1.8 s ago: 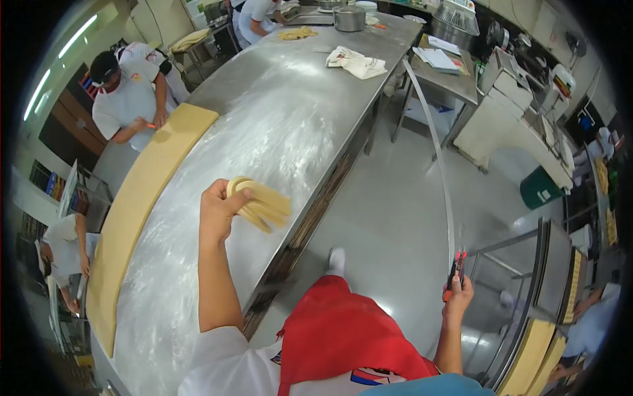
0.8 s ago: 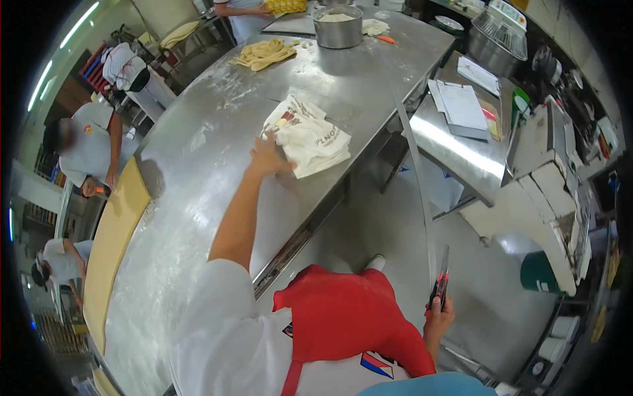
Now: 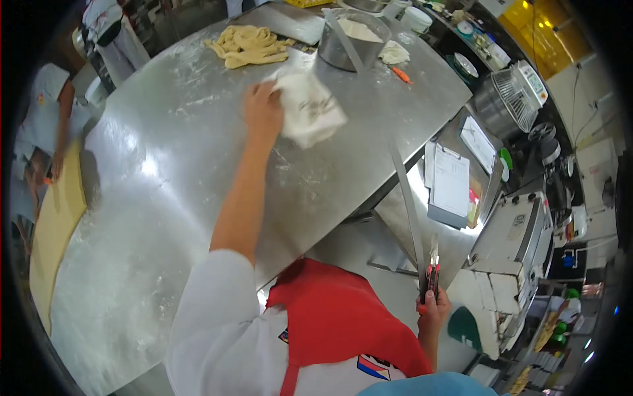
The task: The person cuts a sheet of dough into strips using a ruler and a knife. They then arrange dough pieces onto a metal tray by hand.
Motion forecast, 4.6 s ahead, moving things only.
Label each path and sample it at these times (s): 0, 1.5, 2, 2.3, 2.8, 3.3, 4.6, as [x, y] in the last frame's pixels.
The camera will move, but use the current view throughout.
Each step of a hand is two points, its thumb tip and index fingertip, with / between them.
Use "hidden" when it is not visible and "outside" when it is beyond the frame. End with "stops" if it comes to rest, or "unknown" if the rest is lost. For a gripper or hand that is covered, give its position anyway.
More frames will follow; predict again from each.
long metal ruler: [408, 203] [364, 123] [344, 121] stops
orange and black utility knife: [432, 277] [363, 147] [309, 236] [275, 287] [250, 322] [250, 316] [271, 279]
white printed cloth: [308, 106] [337, 92] stops
left hand: [277, 94]/[277, 84] [293, 218]/[292, 213] [300, 215]/[306, 208] [270, 275]/[277, 269] [243, 313]/[251, 309] [244, 306]/[251, 303] [271, 269]/[275, 265]
right hand: [430, 291]/[426, 288] [372, 154]/[368, 162] [328, 207]/[321, 195] [255, 260]/[253, 255] [224, 300]/[224, 298] [222, 285]/[229, 286] [249, 237]/[249, 240]

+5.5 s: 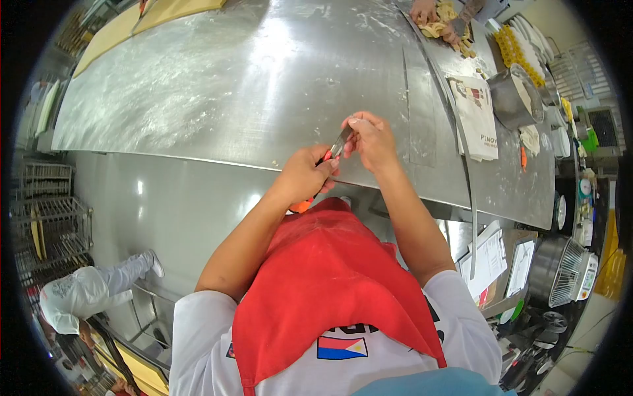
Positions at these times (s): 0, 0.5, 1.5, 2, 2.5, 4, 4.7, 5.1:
orange and black utility knife: [324, 166] [317, 173] [252, 273] [227, 304] [205, 307] [204, 283] stops
left hand: [335, 160]/[338, 164] [327, 172]/[329, 173] [255, 266]/[259, 262] [229, 304]/[231, 295] [192, 297]/[193, 291] [179, 290]/[180, 287] stops
right hand: [351, 120]/[343, 125] [344, 129]/[338, 135] [235, 230]/[237, 236] [208, 271]/[213, 278] [224, 288]/[218, 269] [228, 285]/[214, 269] [232, 284]/[222, 269] [231, 283]/[221, 268]

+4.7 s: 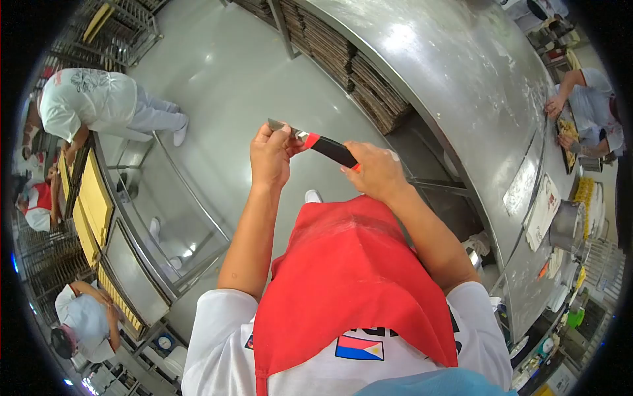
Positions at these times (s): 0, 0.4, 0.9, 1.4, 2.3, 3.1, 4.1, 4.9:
orange and black utility knife: [325, 147] [327, 146] [328, 147] [327, 150] [324, 152] [293, 157] [520, 190] [516, 195]
left hand: [285, 126]/[286, 126] [284, 123]/[286, 123] [280, 124]/[284, 124] [274, 126]/[283, 128] [272, 130]/[280, 132] [243, 140]/[247, 141] [262, 220]/[257, 228] [290, 294]/[289, 296]
right hand: [344, 168]/[347, 147] [345, 167]/[349, 146] [345, 168]/[347, 145] [346, 171]/[347, 149] [343, 175]/[343, 152] [313, 177]/[313, 158] [513, 193]/[518, 197] [390, 137]/[385, 135]

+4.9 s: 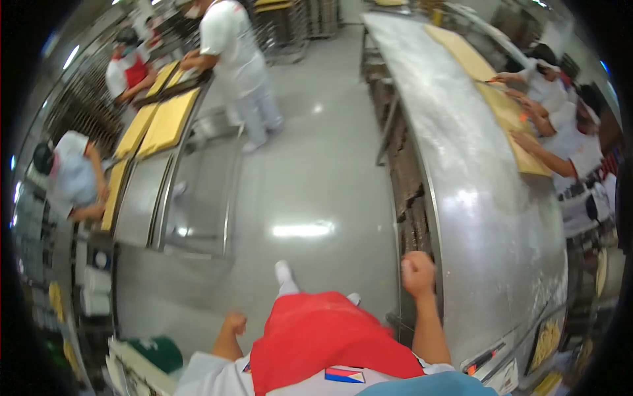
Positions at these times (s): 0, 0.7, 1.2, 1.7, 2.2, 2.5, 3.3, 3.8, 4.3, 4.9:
metal baking tray: [141, 200] [141, 200] [146, 198] [149, 194] [157, 207] [153, 206] [152, 200] stops
left hand: [244, 324]/[241, 324] [149, 237]/[144, 232] [158, 210]/[150, 204] [158, 198]/[148, 195] [139, 243]/[140, 248] [133, 241]/[135, 246] [136, 235]/[131, 243] [139, 233]/[131, 241] [139, 234]/[133, 243] [132, 224]/[123, 227]
right hand: [408, 261]/[406, 258] [338, 232]/[345, 236] [287, 168]/[291, 168] [195, 140]/[194, 139] [166, 156]/[168, 154] [162, 155]/[163, 154] [140, 148]/[138, 146] [142, 152]/[142, 149] [137, 155]/[142, 150] [132, 175]/[138, 173]

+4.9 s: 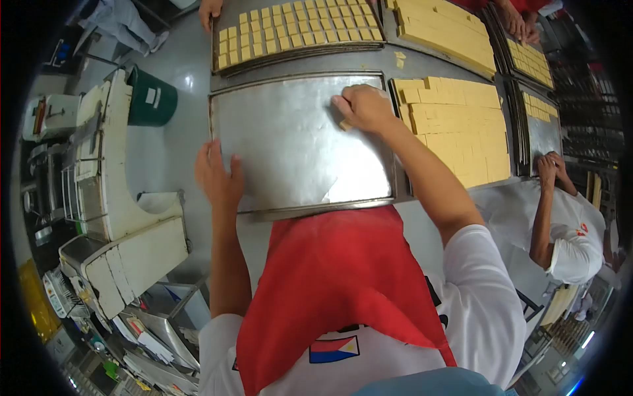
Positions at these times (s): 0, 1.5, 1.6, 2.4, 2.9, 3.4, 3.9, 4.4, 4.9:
small dough piece: hidden [355, 121] [362, 118] [370, 104] [369, 99] [367, 100] [365, 105] [358, 91] [365, 82]
small dough piece: hidden [358, 122] [366, 119] [373, 106] [370, 100] [370, 101] [371, 99] [377, 88] [378, 79]
left hand: [234, 157]/[218, 140] [353, 134]/[356, 114] [359, 132]/[362, 109] [362, 113]/[364, 97] [363, 106]/[364, 95] [361, 101]/[366, 97] [360, 98]/[367, 96] [360, 99]/[356, 82] [365, 93]/[364, 81]
right hand: [340, 95]/[351, 99] [370, 145]/[375, 118] [372, 133]/[373, 119] [372, 113]/[375, 108] [373, 108]/[372, 103] [375, 107]/[372, 104] [376, 105]/[372, 103] [380, 100]/[380, 99] [381, 92]/[378, 90]

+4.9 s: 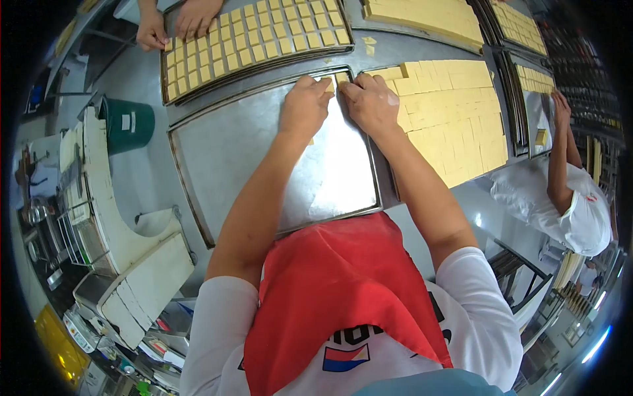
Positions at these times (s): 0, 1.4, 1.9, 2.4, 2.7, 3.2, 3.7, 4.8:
small dough piece: hidden [305, 121] [309, 117] [311, 111] [320, 98] [313, 111] [314, 94] hidden
small dough piece: hidden [302, 121] [307, 117] [304, 112] [299, 110] [296, 108] [293, 107] [299, 89]
left hand: [331, 96]/[329, 81] [306, 138]/[299, 109] [305, 126]/[307, 105] [301, 114]/[309, 102] [294, 110]/[303, 100] [300, 112]/[301, 92] [297, 118]/[300, 104] [301, 99]/[298, 89]
right hand: [349, 92]/[346, 90] [316, 123]/[313, 124] [314, 120]/[316, 113] [317, 111]/[318, 106] [322, 99]/[324, 96] [319, 109]/[318, 107] [323, 105]/[320, 101] unknown

